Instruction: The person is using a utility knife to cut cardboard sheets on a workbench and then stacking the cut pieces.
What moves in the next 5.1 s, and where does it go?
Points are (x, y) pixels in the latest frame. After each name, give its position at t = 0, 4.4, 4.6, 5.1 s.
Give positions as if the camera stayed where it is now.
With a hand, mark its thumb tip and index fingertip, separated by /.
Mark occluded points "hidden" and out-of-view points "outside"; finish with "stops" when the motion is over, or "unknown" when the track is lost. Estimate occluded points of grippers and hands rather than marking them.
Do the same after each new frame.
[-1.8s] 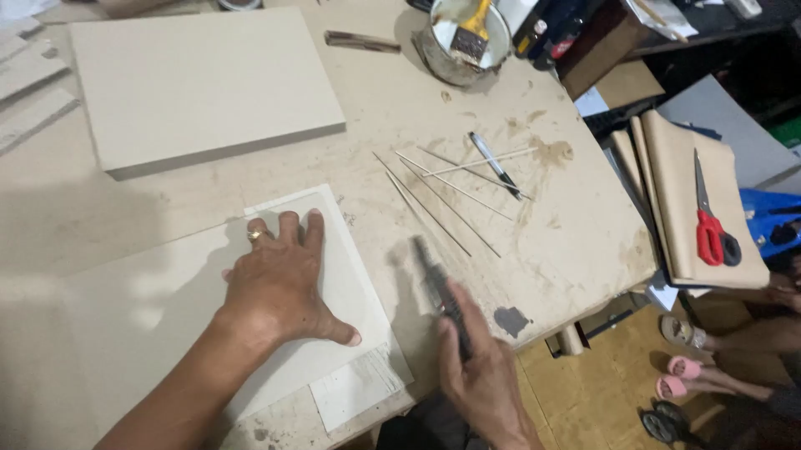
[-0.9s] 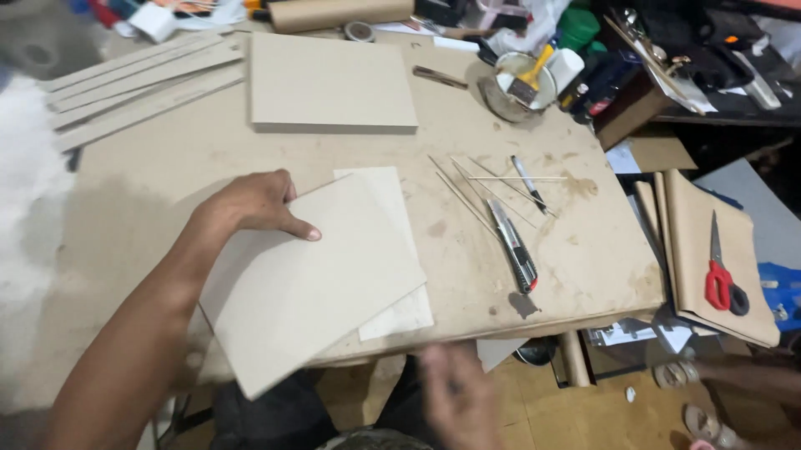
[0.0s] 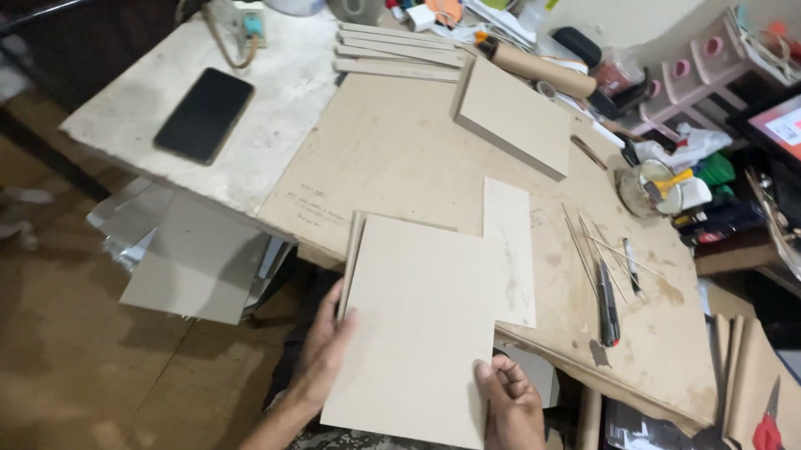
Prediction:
cardboard sheet: (413, 329) hidden hidden (561, 199)
cardboard sheet: (516, 115) (540, 95) (522, 103) (496, 116)
left hand: (355, 315)/(347, 279) (497, 73)/(493, 52) (490, 69)/(469, 57) (475, 213)/(459, 171)

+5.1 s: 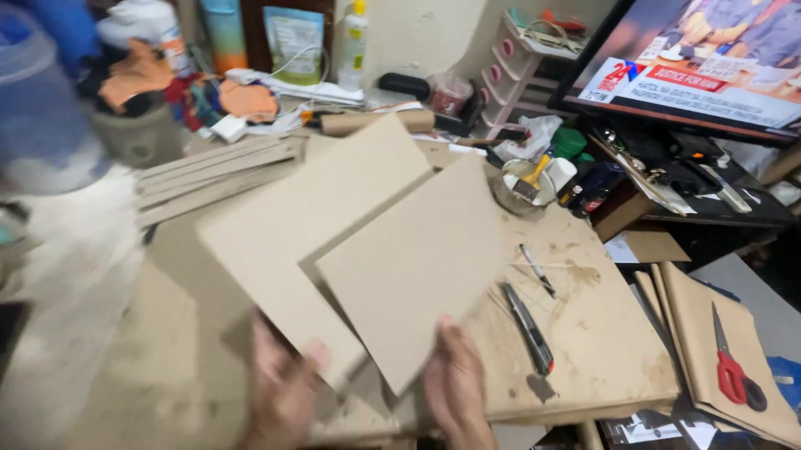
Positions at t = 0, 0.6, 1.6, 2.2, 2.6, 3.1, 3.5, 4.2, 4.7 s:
cardboard sheet: (419, 269) (289, 256) (265, 306) (286, 299) (287, 285) (284, 276) (283, 276) (299, 307) (269, 268)
cardboard sheet: (307, 225) (111, 266) hidden hidden hidden hidden hidden hidden hidden
left hand: (318, 347)/(291, 300) (185, 325)/(177, 275) (214, 322)/(202, 291) (229, 336)/(214, 340) (223, 320)/(218, 290) (226, 318)/(217, 294) (224, 319)/(221, 292) (254, 316)/(205, 266) (225, 312)/(206, 282)
right hand: (444, 325)/(443, 321) (348, 322)/(354, 276) (331, 314)/(334, 296) (357, 321)/(358, 315) (339, 324)/(351, 292) (359, 311)/(361, 301) (349, 323)/(354, 323) (353, 314)/(374, 309) (329, 315)/(336, 298)

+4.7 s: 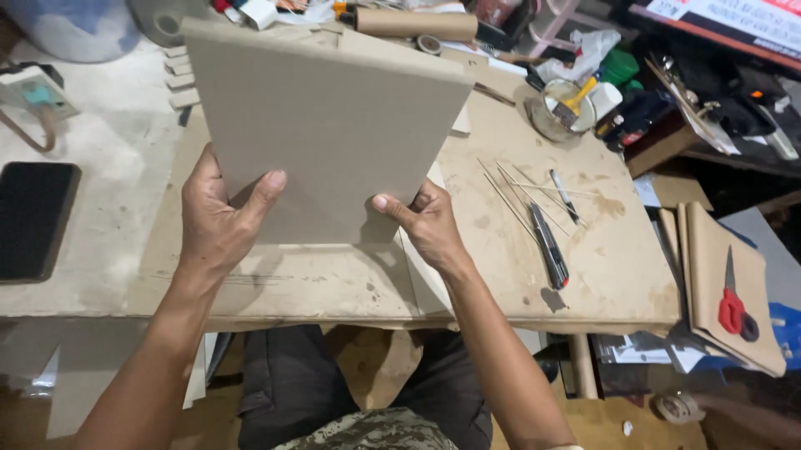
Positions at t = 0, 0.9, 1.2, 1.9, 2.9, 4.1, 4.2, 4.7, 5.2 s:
cardboard sheet: (323, 144) (331, 161) (331, 178) (346, 195) (342, 212) (346, 250) (348, 250) (364, 237) (334, 136)
left hand: (285, 176)/(265, 146) (284, 178)/(267, 157) (282, 171)/(230, 125) (292, 181)/(248, 136) (290, 189)/(256, 152) (302, 255)/(251, 199) (305, 256)/(255, 199) (316, 214)/(282, 165) (285, 155)/(269, 118)
right hand: (373, 201)/(381, 185) (376, 210)/(384, 197) (380, 194)/(396, 188) (378, 198)/(390, 187) (395, 210)/(408, 198) (397, 287)/(401, 257) (400, 288)/(401, 259) (387, 237)/(408, 230) (375, 191)/(377, 169)

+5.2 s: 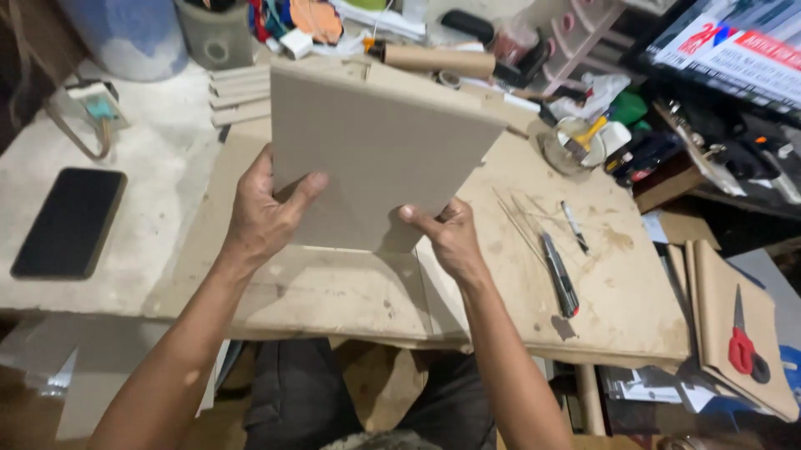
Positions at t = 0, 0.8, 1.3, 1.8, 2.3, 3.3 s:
cardboard sheet: (369, 162) (361, 168) (363, 208) (373, 212) (371, 208) (378, 222)
left hand: (327, 178)/(313, 143) (319, 181)/(294, 169) (320, 188)/(287, 150) (324, 193)/(299, 154) (316, 196)/(291, 152) (321, 200)/(301, 161)
right hand: (401, 215)/(404, 194) (391, 223)/(400, 216) (409, 217)/(414, 208) (417, 225)/(426, 216) (415, 230)/(424, 221) (411, 232)/(419, 220)

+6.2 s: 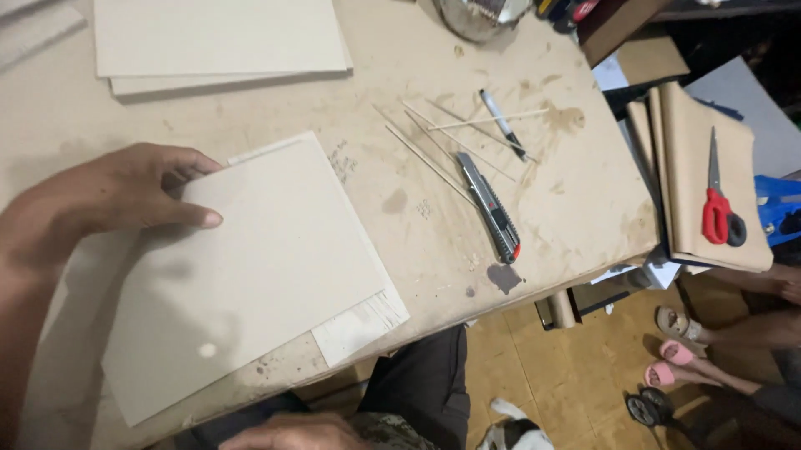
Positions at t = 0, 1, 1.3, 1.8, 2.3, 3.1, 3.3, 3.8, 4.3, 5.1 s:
cardboard sheet: (244, 275) (235, 266) (232, 265) (207, 272) (226, 275) (242, 261) (244, 259) (237, 258) (220, 261) (204, 274)
left hand: (212, 219)/(225, 188) (127, 234)/(117, 175) (21, 447)/(70, 381) (80, 448)/(81, 382) (151, 352)/(141, 329) (143, 348)/(137, 325) (148, 348)/(138, 326) (123, 356)/(132, 338) (95, 405)/(102, 357) (267, 282)/(251, 234)

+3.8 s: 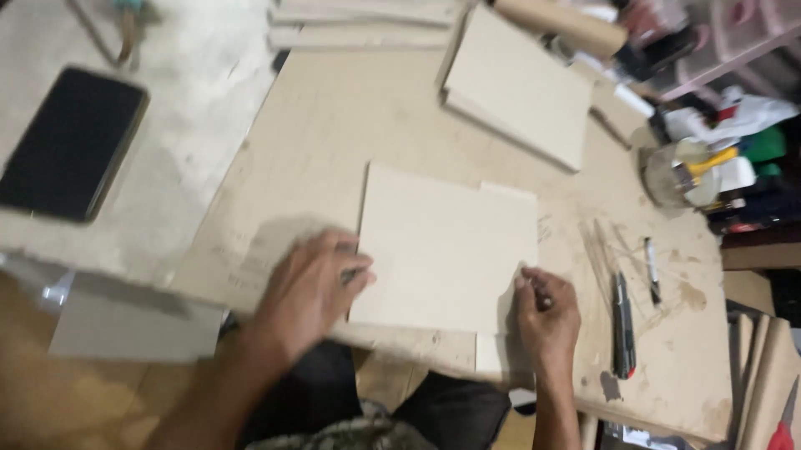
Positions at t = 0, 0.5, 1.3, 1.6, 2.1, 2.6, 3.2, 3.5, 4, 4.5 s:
utility knife: (623, 325) (623, 325) (623, 325) (623, 325) (627, 320) (617, 336) (562, 265) (551, 242) (548, 238) (546, 297)
cardboard sheet: (444, 252) (443, 250) (418, 249) stops
left hand: (371, 276)/(368, 266) (347, 300)/(360, 268) (476, 286)/(480, 246) (499, 299)/(499, 223) (510, 314)/(520, 211) (519, 313)/(520, 216) (513, 314)/(516, 213) (508, 314)/(511, 214) (509, 317)/(515, 211) (514, 320)/(521, 209)
right hand: (523, 282)/(526, 270) (500, 285)/(518, 271) (496, 294)/(509, 277) (600, 325)/(601, 313) (630, 331)/(636, 322) (613, 352)/(623, 331) (559, 286)/(573, 258) (547, 265)/(563, 236) (550, 254)/(553, 228) (544, 325)/(559, 288)

